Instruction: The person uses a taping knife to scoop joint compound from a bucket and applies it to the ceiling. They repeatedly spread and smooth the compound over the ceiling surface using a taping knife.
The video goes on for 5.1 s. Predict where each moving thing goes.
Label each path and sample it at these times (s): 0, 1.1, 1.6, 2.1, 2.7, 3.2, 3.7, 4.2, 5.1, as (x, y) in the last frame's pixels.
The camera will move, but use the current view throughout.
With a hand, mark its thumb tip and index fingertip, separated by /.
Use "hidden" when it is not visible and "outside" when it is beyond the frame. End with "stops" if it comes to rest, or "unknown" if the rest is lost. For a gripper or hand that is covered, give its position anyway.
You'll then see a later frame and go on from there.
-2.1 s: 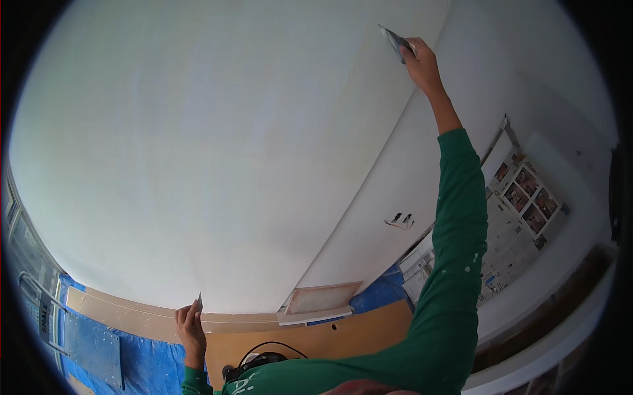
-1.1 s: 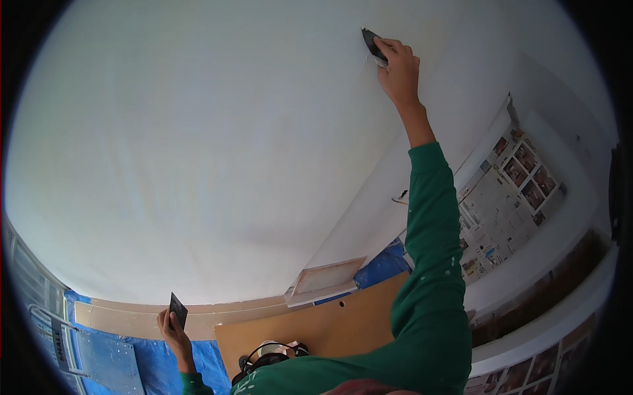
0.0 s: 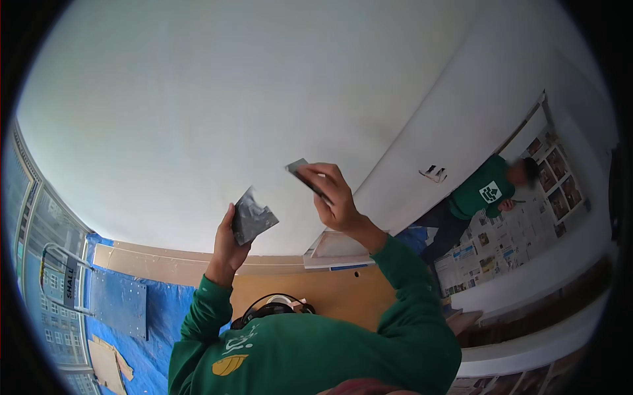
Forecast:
metal scraper blade with taped grip: (305, 176) (336, 183) (325, 209) (324, 164) (323, 122) (318, 178) (333, 142) (346, 11) outside
plain metal scraper blade: (252, 216) (286, 189) (284, 183) (323, 152) (288, 122) (288, 160) (280, 133) (233, 171) (197, 238)
left hand: (229, 204)/(248, 201) (261, 177)/(278, 180) (257, 170)/(275, 171) (297, 136)/(311, 143) (279, 114)/(281, 133) (275, 138)/(295, 145) (276, 149)/(275, 127) (230, 183)/(232, 170) (194, 237)/(194, 236)
right hand: (316, 193)/(303, 172) (345, 200)/(341, 174) (335, 206)/(330, 202) (321, 147)/(315, 150) (332, 123)/(336, 116) (329, 185)/(326, 182) (353, 130)/(343, 127) (358, 5)/(352, 3) outside

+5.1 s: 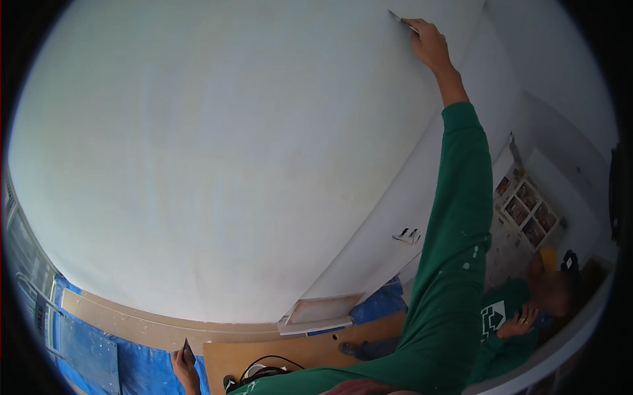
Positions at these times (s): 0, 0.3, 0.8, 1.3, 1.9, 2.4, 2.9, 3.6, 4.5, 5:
metal scraper blade with taped grip: (402, 21) (390, 50) (350, 121) (323, 187) (270, 336) (420, 23) (389, 58) (317, 211) (361, 355) (340, 387)
plain metal scraper blade: (188, 353) (185, 343) (182, 341) (187, 345) (234, 313) (199, 344) (177, 355) (175, 367) (299, 366) (327, 375)
left hand: (185, 352)/(183, 349) (184, 344)/(182, 340) (179, 342)/(177, 338) (182, 344)/(181, 341) (213, 303)/(240, 297) (171, 339)/(183, 323) (157, 355)/(163, 344) (156, 363)/(162, 354) (278, 366)/(289, 353) (310, 374)/(318, 367)
right hand: (413, 31)/(402, 19) (400, 62)/(391, 44) (360, 139)/(355, 113) (323, 202)/(322, 179) (278, 357)/(262, 361) (428, 39)/(429, 20) (393, 77)/(397, 53) (316, 223)/(314, 202) (367, 364)/(368, 346) (346, 383)/(340, 374)

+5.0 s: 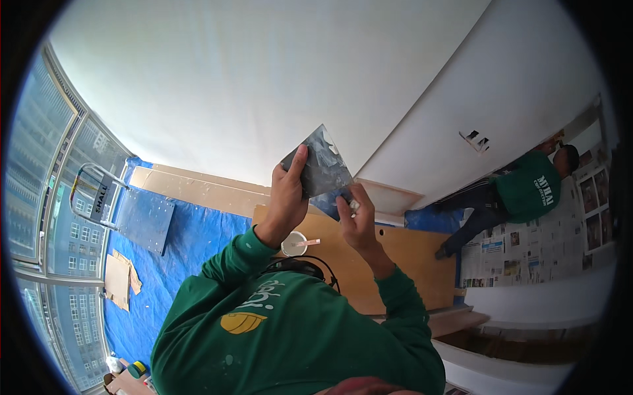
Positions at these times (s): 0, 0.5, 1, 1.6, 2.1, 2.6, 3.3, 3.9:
metal scraper blade with taped grip: (333, 202) (372, 202) (347, 167) (316, 171) (243, 164) (210, 197) (289, 251) (287, 256)
plain metal scraper blade: (319, 164) (344, 183) (274, 172) (253, 151) (208, 166) (217, 173) (258, 233) (244, 231)
left hand: (301, 147)/(315, 153) (334, 162)/(341, 173) (285, 173)/(288, 180) (227, 141)/(238, 142) (205, 149)/(209, 155) (213, 154)/(219, 163) (261, 219)/(259, 224) (247, 222)/(246, 229)
right hand: (341, 198)/(339, 185) (356, 195)/(348, 199) (373, 170)/(366, 157) (322, 178)/(328, 167) (245, 169)/(254, 169) (211, 203)/(222, 196) (291, 253)/(295, 253) (288, 260)/(289, 261)

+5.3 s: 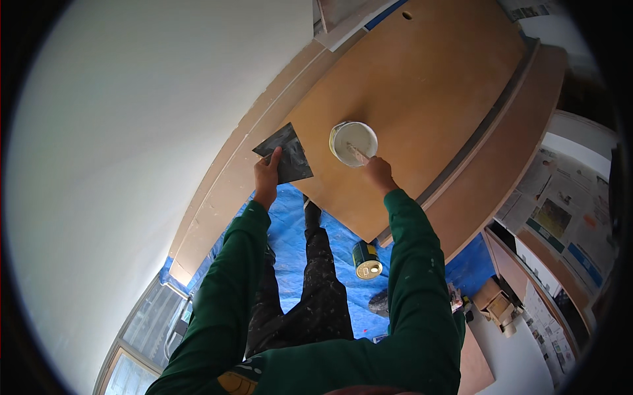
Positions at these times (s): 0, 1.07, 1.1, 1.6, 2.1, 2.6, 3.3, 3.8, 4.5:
metal scraper blade with taped grip: (276, 140) (334, 127) (335, 128) (322, 124) (328, 123) (366, 119) (389, 169) (448, 264) hidden
plain metal scraper blade: (293, 165) (349, 155) (349, 154) (336, 149) (336, 154) (347, 154) (343, 150) (369, 226) hidden
wooden stirring stick: (360, 155) (391, 189) (391, 189) (397, 187) (374, 159) stops
left hand: (279, 149)/(282, 155) (340, 133)/(334, 149) (340, 132)/(334, 150) (324, 127)/(320, 148) (326, 131)/(323, 148) (341, 129)/(337, 144) (344, 121)/(333, 139) (315, 160)/(331, 187) unknown
right hand: (369, 166)/(372, 163) (424, 230)/(430, 227) (424, 229)/(430, 226) (425, 232)/(431, 230) (388, 166)/(396, 165) (382, 119)/(378, 123) (400, 177)/(395, 166) (479, 272)/(479, 248) unknown

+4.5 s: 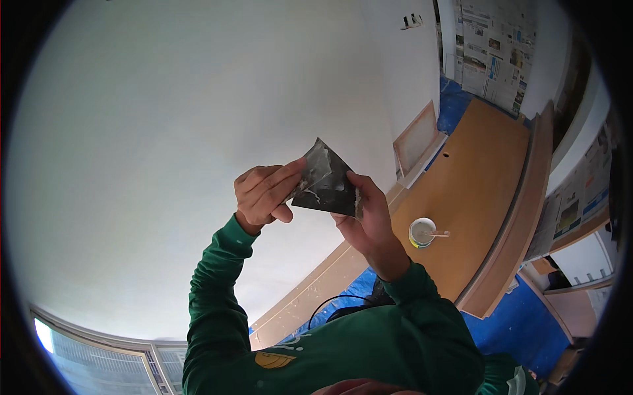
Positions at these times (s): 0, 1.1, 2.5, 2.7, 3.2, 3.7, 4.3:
metal scraper blade with taped grip: (331, 188) (346, 81) (328, 118) (330, 107) (325, 70) (331, 40) (367, 51)
plain metal scraper blade: (305, 176) (321, 107) (355, 162) (347, 159) (338, 131) (331, 109) (329, 30)
left hand: (299, 218)/(295, 176) (294, 106)/(312, 94) (336, 196)/(333, 175) (329, 193)/(332, 168) (315, 167)/(320, 146) (304, 137)/(310, 122) (387, 55)/(326, 49)
right hand: (354, 174)/(339, 171) (374, 82)/(345, 75) (326, 96)/(316, 111) (331, 79)/(319, 97) (340, 46)/(321, 65) (361, 32)/(337, 47) (361, 26)/(354, 36)

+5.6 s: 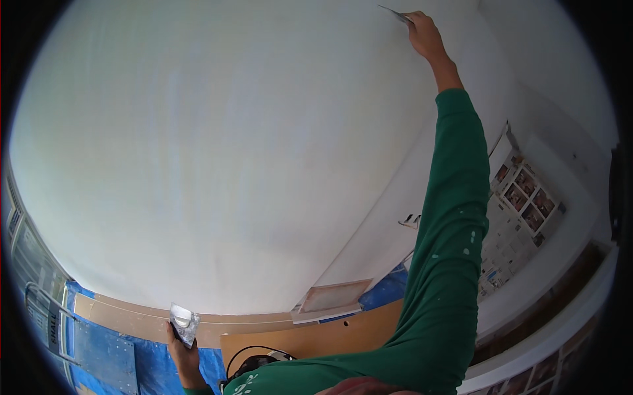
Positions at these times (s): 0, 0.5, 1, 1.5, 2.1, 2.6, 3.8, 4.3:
metal scraper blade with taped grip: (398, 15) (364, 50) (398, 13) (355, 77) (317, 172) (296, 198) (381, 11) (355, 46)
plain metal scraper blade: (184, 324) (181, 317) (180, 314) (183, 311) (184, 314) (227, 259) (174, 310) (157, 319)
left hand: (164, 323)/(174, 316) (161, 314)/(170, 308) (160, 311)/(169, 304) (164, 305)/(175, 301) (163, 307)/(176, 303) (203, 248)/(220, 248) (148, 303)/(163, 292) (136, 312)/(147, 304)
right hand: (408, 20)/(400, 12) (368, 71)/(367, 54) (402, 20)/(393, 6) (365, 94)/(359, 72) (314, 189)/(314, 166) (300, 208)/(297, 195) (390, 26)/(385, 9) (368, 65)/(363, 43)

